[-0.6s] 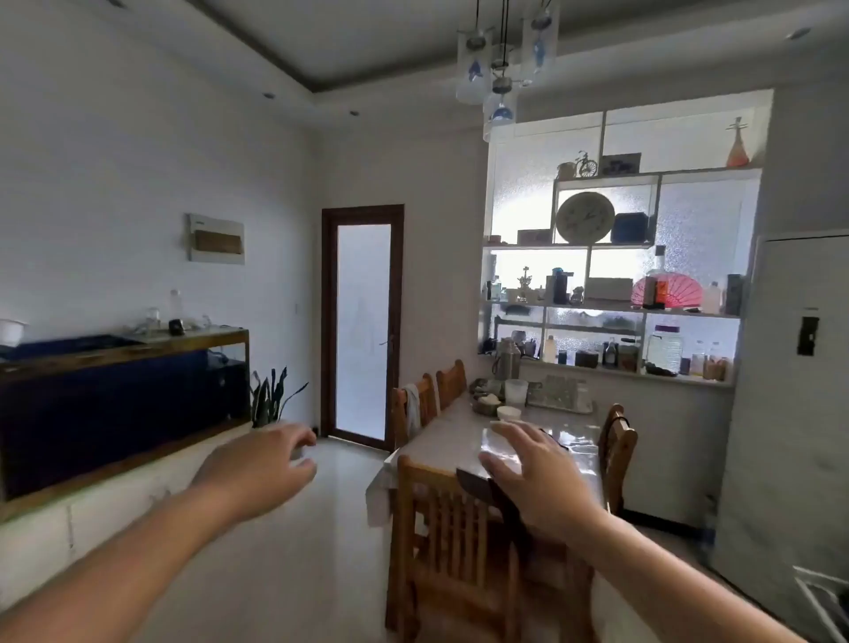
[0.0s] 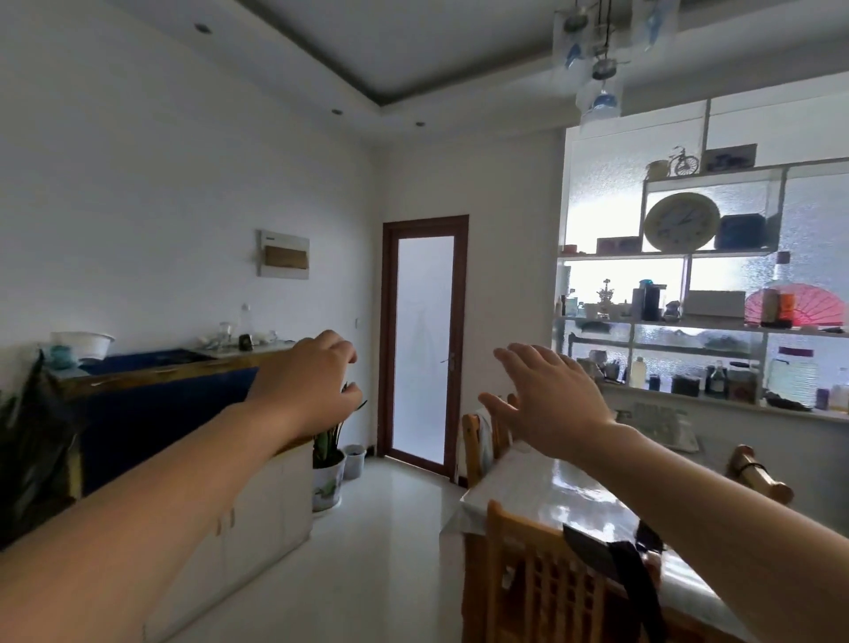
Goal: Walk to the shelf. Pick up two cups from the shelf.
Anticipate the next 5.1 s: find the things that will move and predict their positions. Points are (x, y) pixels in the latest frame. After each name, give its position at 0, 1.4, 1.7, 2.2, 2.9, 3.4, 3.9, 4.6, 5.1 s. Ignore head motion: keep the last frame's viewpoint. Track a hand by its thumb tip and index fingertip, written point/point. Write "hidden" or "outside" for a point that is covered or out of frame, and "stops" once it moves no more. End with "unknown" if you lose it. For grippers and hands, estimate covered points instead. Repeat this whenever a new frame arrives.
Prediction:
left hand: (359, 378)/(358, 353) (381, 323)/(378, 316) (385, 319)/(383, 314) (404, 315)/(404, 308) (445, 308)/(445, 305) (479, 310)/(481, 305) (508, 314)/(511, 310) (552, 309)/(555, 306) (570, 310)/(572, 308)
right hand: (479, 393)/(491, 349) (432, 326)/(443, 319) (424, 321)/(434, 312) (436, 317)/(445, 311) (472, 311)/(480, 306) (498, 313)/(506, 310) (522, 315)/(533, 311) (564, 311)/(576, 307) (576, 314)/(587, 310)

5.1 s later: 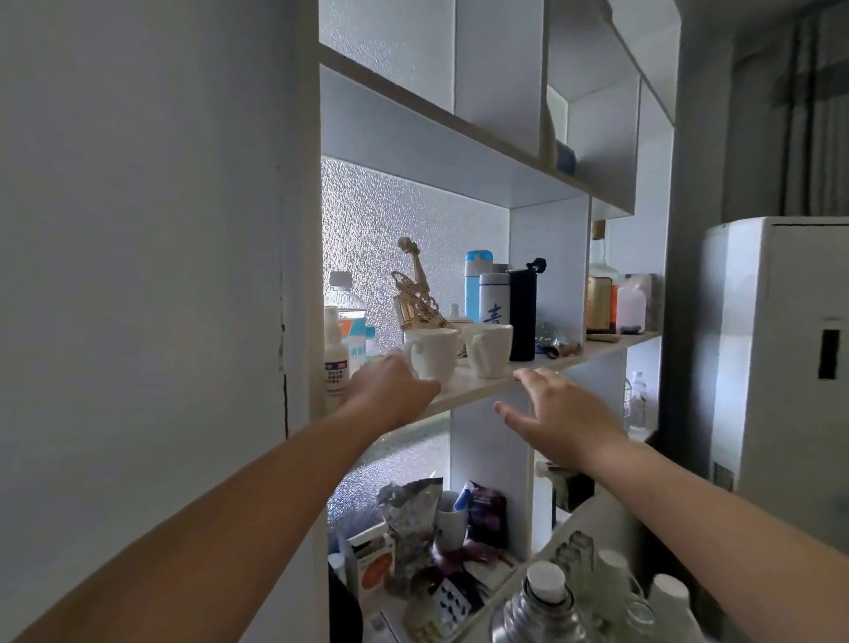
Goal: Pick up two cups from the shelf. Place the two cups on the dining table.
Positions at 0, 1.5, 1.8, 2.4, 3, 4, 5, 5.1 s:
white ceramic cup: (434, 357) (431, 357) (431, 357) (541, 361) outside outside outside outside
white ceramic cup: (490, 350) (488, 349) (502, 349) (620, 372) outside hidden hidden hidden
left hand: (429, 378)/(405, 365) (426, 357)/(431, 366) (437, 362)/(431, 368) (541, 362)/(529, 378) outside unknown
right hand: (496, 399)/(514, 365) (471, 346)/(469, 355) (489, 342)/(487, 350) (613, 375)/(610, 387) outside unknown

